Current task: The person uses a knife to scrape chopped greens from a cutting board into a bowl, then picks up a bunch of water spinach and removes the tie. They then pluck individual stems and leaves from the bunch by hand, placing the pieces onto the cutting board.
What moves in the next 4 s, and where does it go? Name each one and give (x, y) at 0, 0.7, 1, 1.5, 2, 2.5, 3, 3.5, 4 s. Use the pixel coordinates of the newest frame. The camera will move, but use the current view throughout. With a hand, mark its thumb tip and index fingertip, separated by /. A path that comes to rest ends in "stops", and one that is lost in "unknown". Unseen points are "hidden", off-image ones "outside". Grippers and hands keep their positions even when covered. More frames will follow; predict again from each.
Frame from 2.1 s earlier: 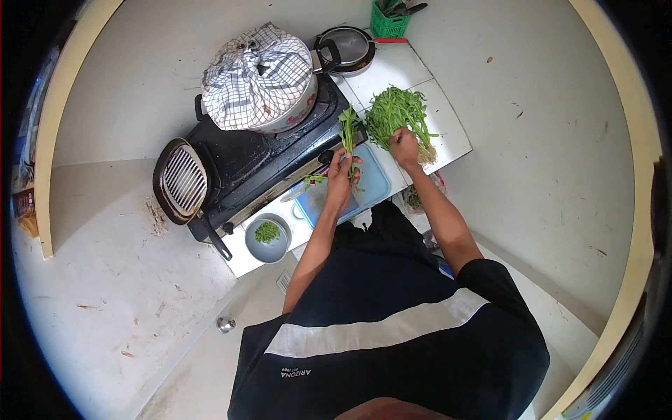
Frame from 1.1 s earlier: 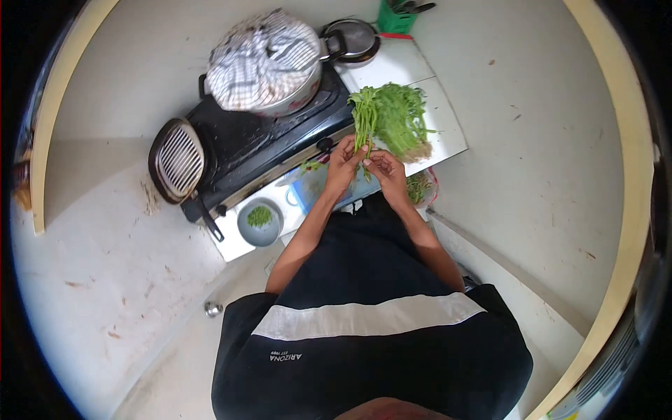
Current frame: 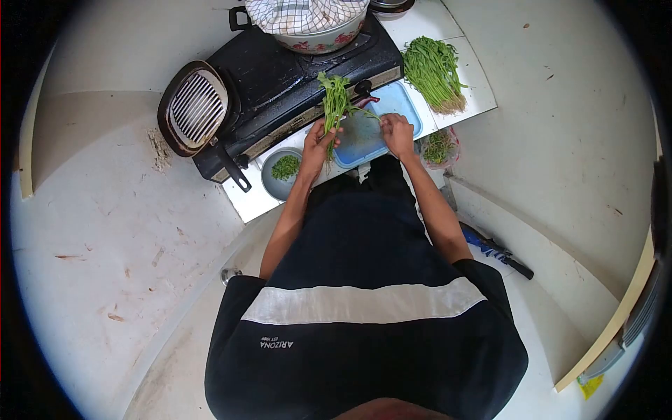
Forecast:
small bunch of water spinach: (334, 108) (361, 94) (374, 95) (364, 112) stops
left hand: (335, 129)/(337, 122) (366, 108)/(368, 101) (375, 114)/(375, 107) (344, 124)/(345, 110) (332, 161)/(333, 153) (369, 147)/(369, 143) (377, 130)/(364, 106) (374, 133)/(371, 123) (356, 128)/(349, 112)
right hand: (384, 126)/(385, 120) (448, 88)/(448, 86) (421, 96)/(421, 93) (388, 116)/(387, 115) (376, 139)/(374, 136) (375, 148)/(371, 144) (395, 119)/(393, 114) (396, 117)/(395, 112) (408, 114)/(405, 110)

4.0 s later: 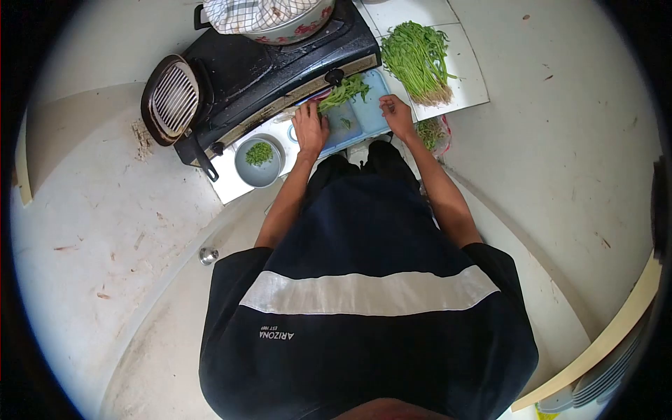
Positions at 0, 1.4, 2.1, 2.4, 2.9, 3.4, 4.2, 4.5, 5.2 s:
single water spinach stalk with root: hidden (302, 103) (322, 120) (324, 124) (314, 117) (307, 110) (344, 118) (340, 121) (337, 119)
left hand: (324, 118)/(317, 102) (300, 120)/(304, 113) (321, 136)/(323, 129) (321, 137)/(324, 130) (315, 126)/(317, 122) (310, 121)/(313, 114) (351, 130)/(349, 125) (343, 128)/(342, 126) (341, 126)/(343, 127)
right hand: (383, 104)/(381, 99) (347, 118)/(343, 115) (328, 142)/(328, 136) (328, 142)/(329, 138) (369, 119)/(367, 117) (378, 129)/(382, 128) (351, 122)/(351, 121) (349, 123)/(348, 121) (347, 121)/(345, 123)

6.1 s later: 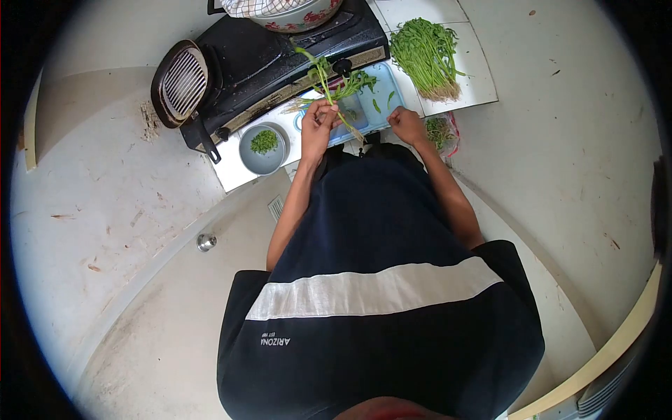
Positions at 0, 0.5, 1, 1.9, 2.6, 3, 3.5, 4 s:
single water spinach stalk with root: (331, 102) (343, 96) (351, 95) (355, 102) (327, 102) (338, 102) (350, 106) (353, 111)
left hand: (335, 107)/(335, 103) (346, 103)/(345, 98) (357, 108)/(352, 102) (355, 108)/(357, 106) (325, 104)/(330, 102) (337, 106)/(339, 100) (348, 109)/(349, 103) (349, 107)/(351, 106)
right hand: (389, 118)/(393, 117) (375, 105)/(381, 101) (356, 96)/(357, 90) (362, 106)/(363, 108) (390, 120)/(394, 117) (367, 106)/(368, 103) (352, 101)/(351, 101) (353, 103)/(355, 104)

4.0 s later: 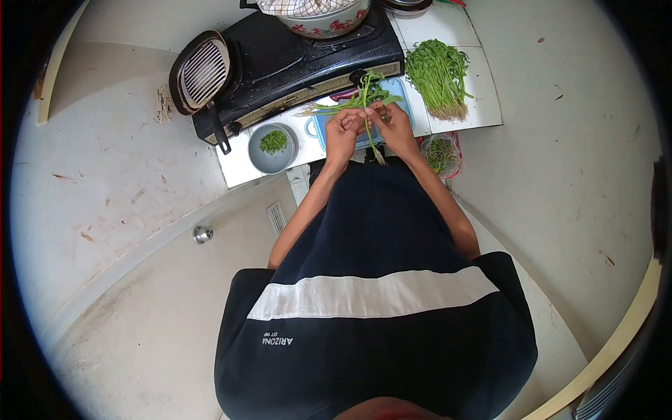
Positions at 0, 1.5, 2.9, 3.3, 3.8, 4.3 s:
single water spinach stalk with root: (366, 118) (348, 108) (366, 103) (351, 108) (353, 106) (367, 102)
left hand: (363, 113)/(365, 113) (347, 110)/(349, 104) (365, 109)/(366, 106) (349, 101)/(351, 102) (351, 99)/(355, 98) (368, 103)/(370, 101)
right hand: (368, 110)/(369, 112) (394, 137)/(403, 132) (376, 106)/(378, 108) (400, 122)/(405, 122) (391, 122)/(400, 120) (374, 98)/(376, 98)

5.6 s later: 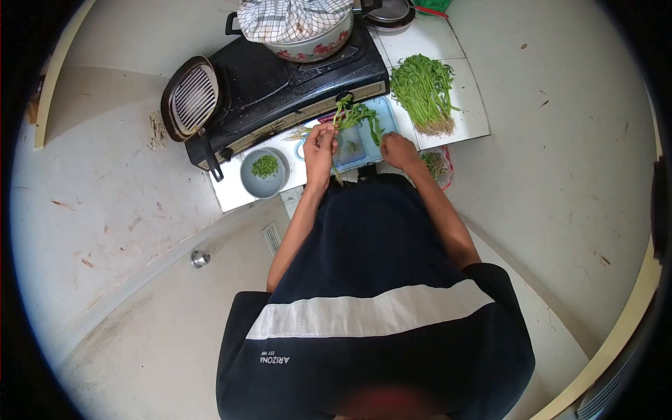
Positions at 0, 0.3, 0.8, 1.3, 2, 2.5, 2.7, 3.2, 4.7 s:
single water spinach stalk with root: (335, 134) (333, 134) (348, 122) (347, 125) (353, 120) (353, 121) (355, 123) (344, 124) (348, 130)
left hand: (332, 128)/(336, 127) (331, 126)/(336, 127) (348, 124)/(350, 123) (348, 123)/(353, 122) (352, 115)/(356, 115) (352, 114)/(356, 115) (353, 115)/(358, 116) (346, 115)/(349, 111) (351, 128)/(352, 127)
right hand: (384, 147)/(387, 145) (388, 153)/(394, 152) (359, 117)/(357, 114) (355, 116)/(354, 112) (360, 111)/(364, 110) (364, 110)/(362, 113) (365, 113)/(360, 114) (384, 146)/(384, 144) (362, 122)/(364, 117)

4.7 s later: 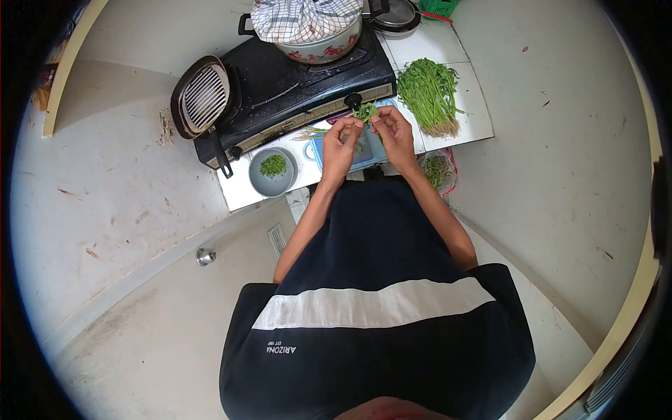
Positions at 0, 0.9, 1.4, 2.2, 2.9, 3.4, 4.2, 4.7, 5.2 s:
single water spinach stalk with root: (358, 128) (361, 132) (352, 136) (344, 142) (353, 136) (357, 151) (351, 149) (342, 144) (341, 145)
left hand: (361, 126)/(362, 125) (363, 132)/(364, 128) (357, 130)/(358, 130) (344, 134)/(347, 135) (353, 136)/(357, 136) (359, 150)/(360, 151) (351, 150)/(355, 149) (344, 137)/(347, 139) (319, 128)/(322, 128)
right hand: (372, 120)/(373, 116) (369, 129)/(368, 127) (383, 123)/(379, 122) (386, 138)/(389, 135) (361, 133)/(358, 130) (361, 148)/(359, 148) (372, 146)/(373, 148) (399, 152)/(402, 148) (365, 153)/(362, 151)

